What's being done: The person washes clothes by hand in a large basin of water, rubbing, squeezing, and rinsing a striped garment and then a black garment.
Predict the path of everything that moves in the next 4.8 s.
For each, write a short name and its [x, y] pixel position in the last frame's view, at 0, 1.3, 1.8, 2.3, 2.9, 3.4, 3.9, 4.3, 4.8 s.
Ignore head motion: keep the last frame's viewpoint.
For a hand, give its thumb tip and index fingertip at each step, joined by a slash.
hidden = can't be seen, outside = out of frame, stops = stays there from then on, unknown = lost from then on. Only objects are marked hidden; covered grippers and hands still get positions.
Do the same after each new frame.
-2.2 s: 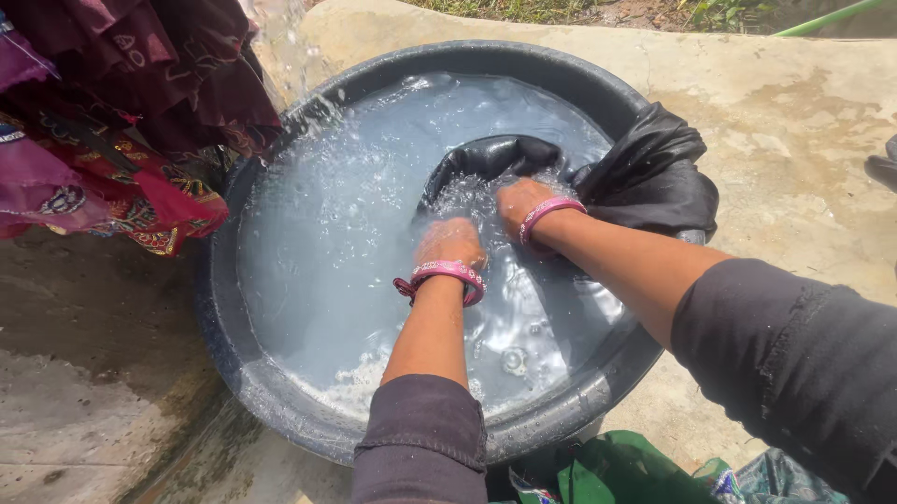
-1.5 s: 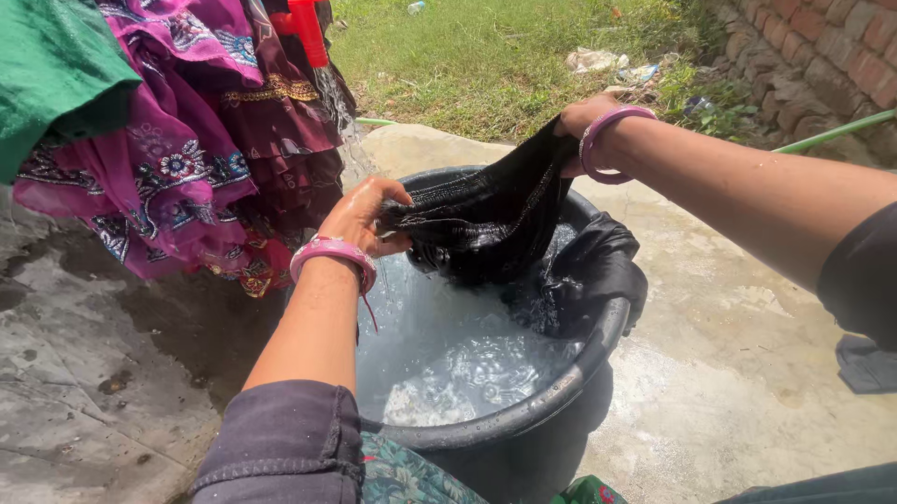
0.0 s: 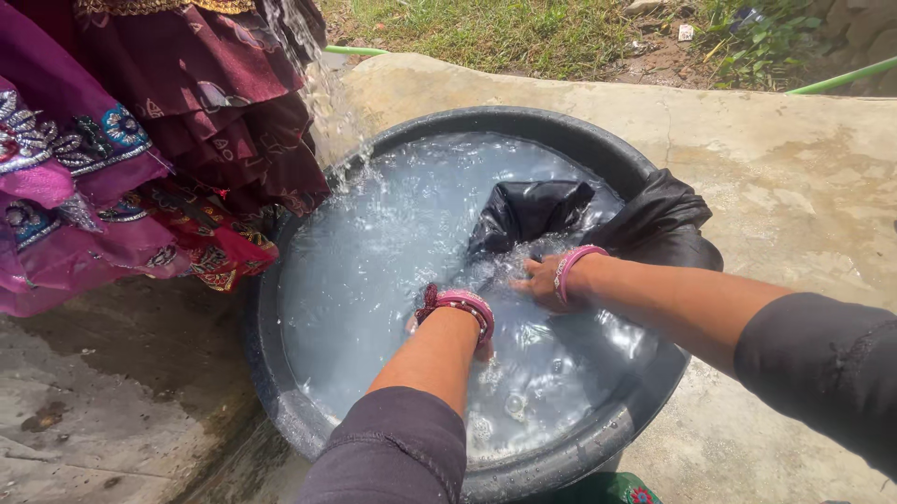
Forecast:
black garment: [582, 224] [524, 153] [529, 11] [495, 136] [510, 212] [529, 90] [343, 49] [459, 250] [459, 250]
left hand: [468, 332]/[466, 297] outside unknown
right hand: [549, 299]/[516, 288] outside outside outside [457, 222]/[440, 175] outside outside outside outside

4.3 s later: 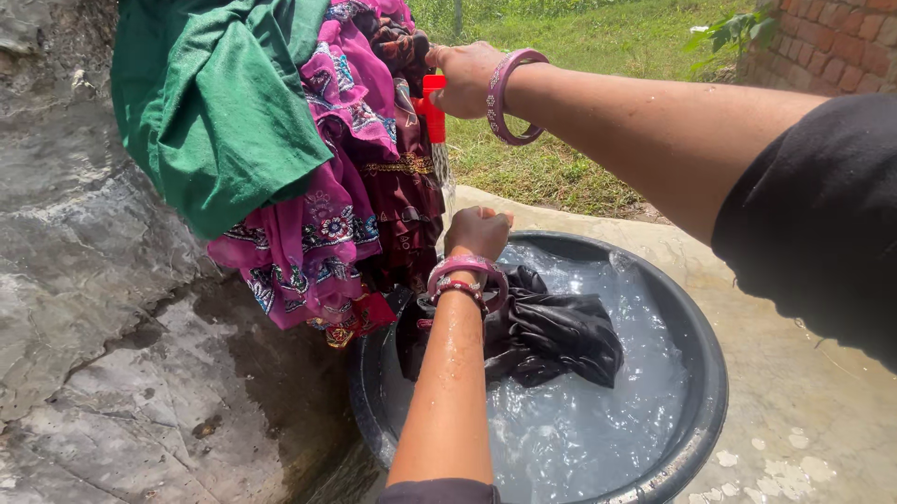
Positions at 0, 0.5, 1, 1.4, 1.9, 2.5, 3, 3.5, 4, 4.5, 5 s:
black garment: [540, 329] [540, 329] [540, 329] [540, 329] [540, 329] [541, 345] [540, 344] [588, 349] [596, 321] [583, 313] [600, 347]
red plastic tap: [433, 98] [429, 112] [435, 102] [435, 107] [428, 114] hidden hidden [445, 117] stops
left hand: [512, 226]/[500, 235] [479, 193]/[457, 188] [468, 195]/[455, 195] [477, 199]/[463, 200] [484, 206]/[477, 210] [491, 295]/[469, 291] [505, 298]/[433, 287] [563, 254]/[568, 233] [509, 298]/[475, 257] [489, 216]/[487, 221] [537, 228]/[544, 214]
right hand: [437, 103]/[429, 62] [426, 81]/[440, 73] [423, 84]/[446, 75] [424, 81]/[443, 74] [429, 83]/[442, 77] [510, 291]/[523, 257] [546, 360]/[529, 320] [586, 201]/[566, 245] [578, 186]/[581, 183] [622, 234]/[600, 220] [569, 260]/[559, 250]

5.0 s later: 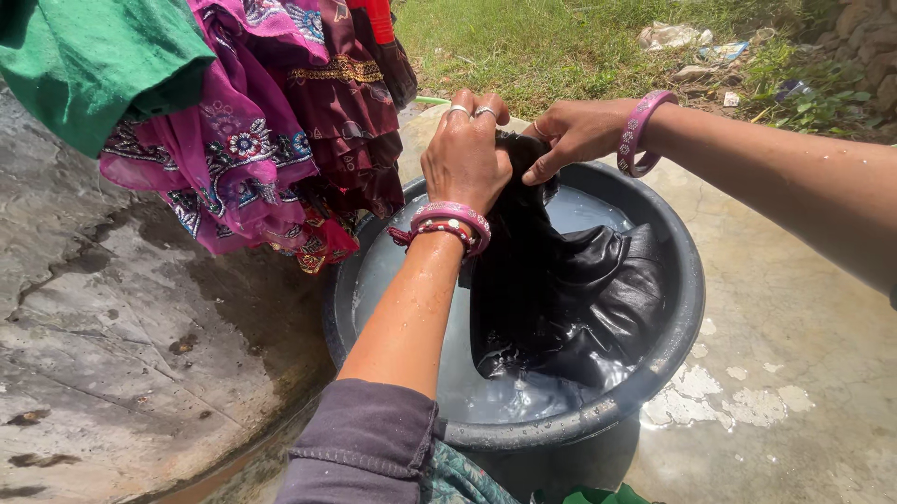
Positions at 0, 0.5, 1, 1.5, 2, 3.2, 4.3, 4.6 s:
black garment: [540, 273] [547, 265] [547, 278] [555, 255] [559, 213] [562, 231] [537, 245] [534, 259]
left hand: [492, 141]/[499, 123] [537, 152]/[519, 160] [519, 157]/[524, 137] [523, 146]/[518, 137] [490, 172]/[469, 177] [538, 153]/[494, 130] [519, 188]/[500, 161] [498, 212]/[501, 172]
right hand: [530, 179]/[528, 169] [543, 104]/[538, 86] [536, 145]/[511, 124] [531, 87]/[553, 91] unknown

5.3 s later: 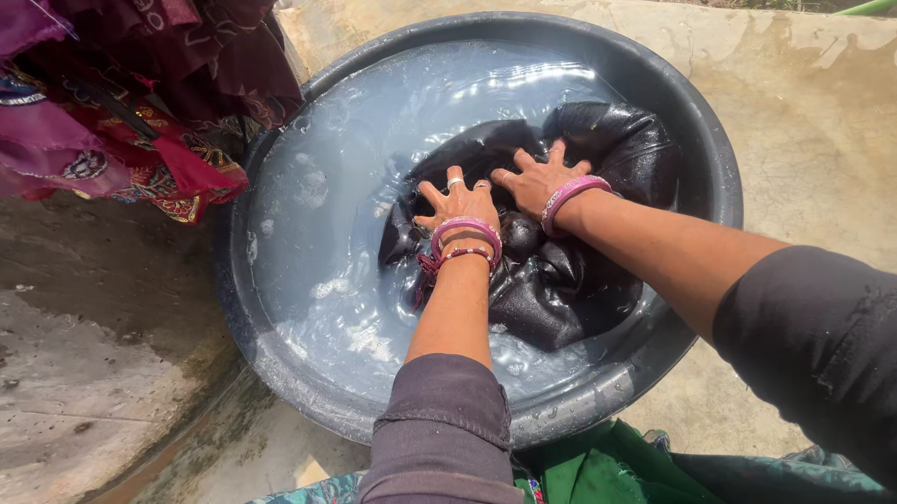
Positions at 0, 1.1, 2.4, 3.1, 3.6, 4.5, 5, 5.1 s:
black garment: [533, 231] [558, 149] [522, 73] [501, 110] [557, 167] outside [512, 159] [504, 214]
left hand: [480, 210]/[484, 192] outside outside outside outside unknown
right hand: [514, 198]/[494, 175] outside outside outside outside unknown

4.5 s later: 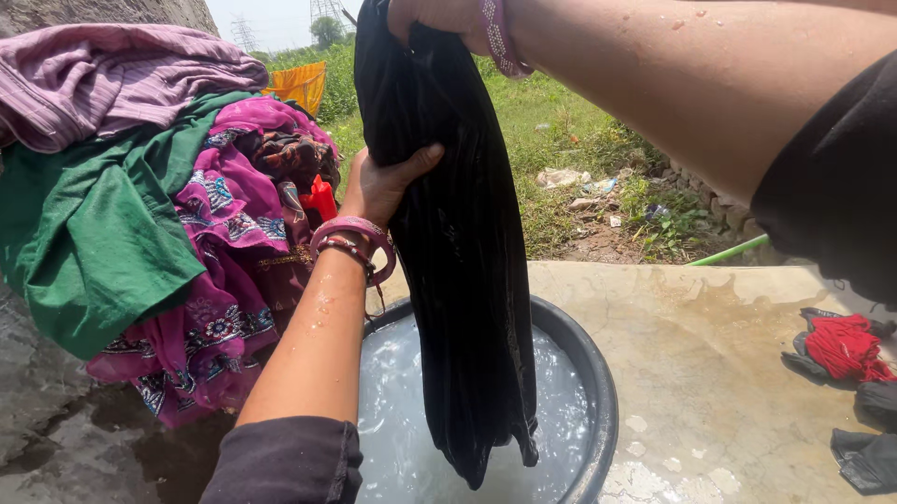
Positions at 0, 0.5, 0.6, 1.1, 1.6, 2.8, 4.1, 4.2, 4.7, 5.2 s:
black garment: [455, 231] [469, 367] [471, 403] [457, 364] [441, 376] [462, 371] [397, 265] [424, 288] [425, 389] [413, 400]
left hand: [437, 154]/[427, 138] [460, 327]/[420, 309] [485, 389]/[427, 350] [472, 410]/[467, 378] [470, 432]/[460, 402] [462, 325]/[440, 285] [398, 280]/[362, 263] [423, 305]/[380, 271] [502, 413]/[468, 347] [488, 400]/[481, 387]
right hand: [392, 42]/[396, 39] [455, 275]/[432, 259] [478, 332]/[454, 316] [502, 396]/[475, 377] [486, 391]/[476, 389] [459, 273]/[437, 265] [451, 139]/[446, 126] [470, 171]/[463, 153] [520, 375]/[496, 356] [529, 408]/[520, 368]

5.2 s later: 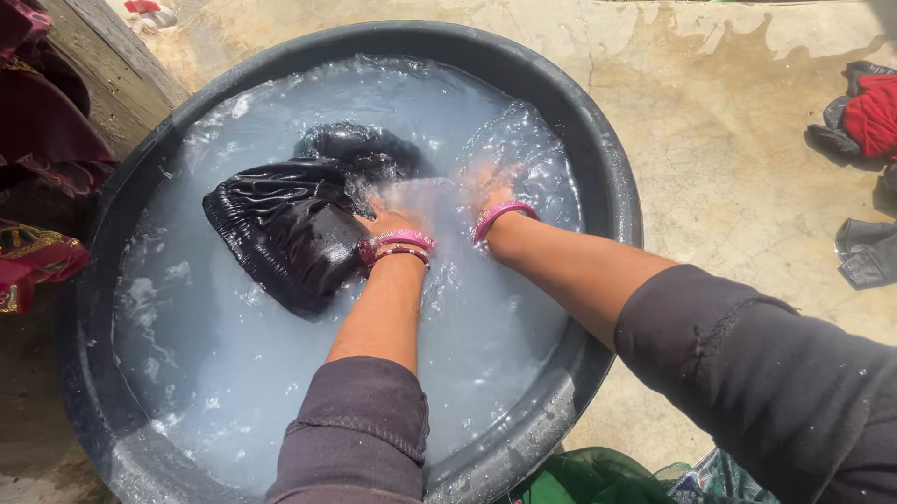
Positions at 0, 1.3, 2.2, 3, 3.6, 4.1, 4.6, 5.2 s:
black garment: [308, 217] outside [270, 176] [83, 67] outside outside hidden hidden
left hand: [419, 213]/[410, 195] outside outside unknown

